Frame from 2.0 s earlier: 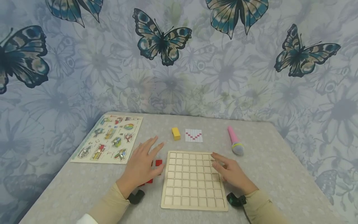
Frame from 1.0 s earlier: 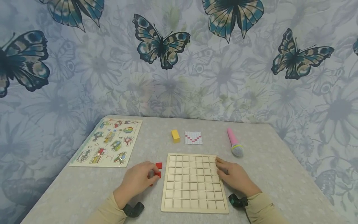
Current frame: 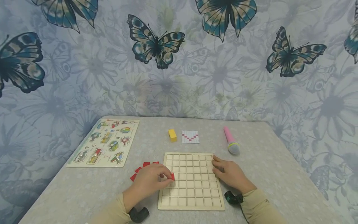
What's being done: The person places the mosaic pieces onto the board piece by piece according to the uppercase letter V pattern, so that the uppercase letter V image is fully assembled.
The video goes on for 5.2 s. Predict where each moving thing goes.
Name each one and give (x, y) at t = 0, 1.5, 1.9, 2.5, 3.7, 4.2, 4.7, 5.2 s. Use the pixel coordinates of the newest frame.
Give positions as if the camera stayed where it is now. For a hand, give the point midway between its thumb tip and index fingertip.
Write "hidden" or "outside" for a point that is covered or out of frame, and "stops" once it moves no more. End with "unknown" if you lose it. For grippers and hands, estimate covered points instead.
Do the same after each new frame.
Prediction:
red square mosaic tile: (172, 177) (192, 192) stops
red square mosaic tile: (156, 164) (156, 164) (156, 164) (156, 164) (155, 164) (158, 164) (165, 167) (181, 181)
left hand: (168, 183) (190, 194) (189, 197) (183, 181) (151, 165) (153, 165) (161, 168) (176, 182)

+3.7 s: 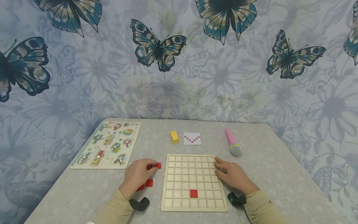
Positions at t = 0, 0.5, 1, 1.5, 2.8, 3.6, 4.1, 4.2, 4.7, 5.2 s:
red square mosaic tile: (158, 166) (161, 165) (168, 168) (184, 182) (186, 185) stops
left hand: (153, 166) (156, 166) (163, 169) (179, 183) (181, 186) (186, 193) (188, 196) (188, 196) (183, 186) (145, 161)

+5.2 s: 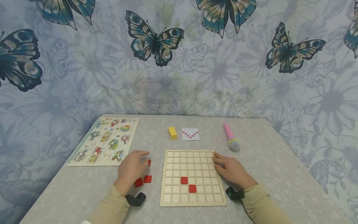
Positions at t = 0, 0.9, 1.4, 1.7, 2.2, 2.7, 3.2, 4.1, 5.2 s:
red square mosaic tile: (149, 163) (148, 163) (152, 162) (153, 162) (165, 163) (175, 171) stops
left hand: (144, 158) (143, 162) (147, 162) (149, 163) (161, 166) (171, 174) (173, 175) (172, 173) (136, 162)

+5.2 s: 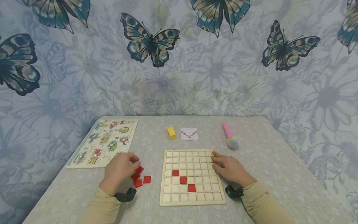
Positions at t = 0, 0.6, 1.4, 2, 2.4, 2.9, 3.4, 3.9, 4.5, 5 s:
red square mosaic tile: (139, 170) (145, 166) (152, 165) (168, 168) stops
left hand: (135, 163) (140, 167) (147, 167) (163, 171) (164, 171) (164, 169) (164, 169) (164, 169) (129, 170) (129, 179)

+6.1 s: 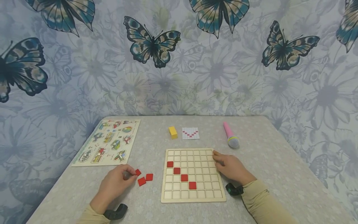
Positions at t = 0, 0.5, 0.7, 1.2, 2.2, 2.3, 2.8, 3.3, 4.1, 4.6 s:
red square mosaic tile: (138, 172) (138, 173) (137, 173) (138, 170) (164, 171) (170, 170) (195, 173) (200, 177) stops
left hand: (131, 176) (131, 177) (131, 177) (131, 175) (159, 176) (165, 175) (189, 176) (193, 180) (195, 180) (177, 169)

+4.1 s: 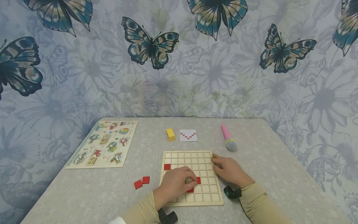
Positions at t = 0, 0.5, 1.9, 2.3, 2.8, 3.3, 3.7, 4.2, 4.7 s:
red square mosaic tile: hidden hidden (142, 172) (146, 168) (149, 167) (164, 166) (187, 166) (201, 169) (202, 174)
left hand: (192, 183) (174, 172) (137, 172) (141, 169) (143, 168) (159, 167) (182, 167) (196, 170) (197, 174)

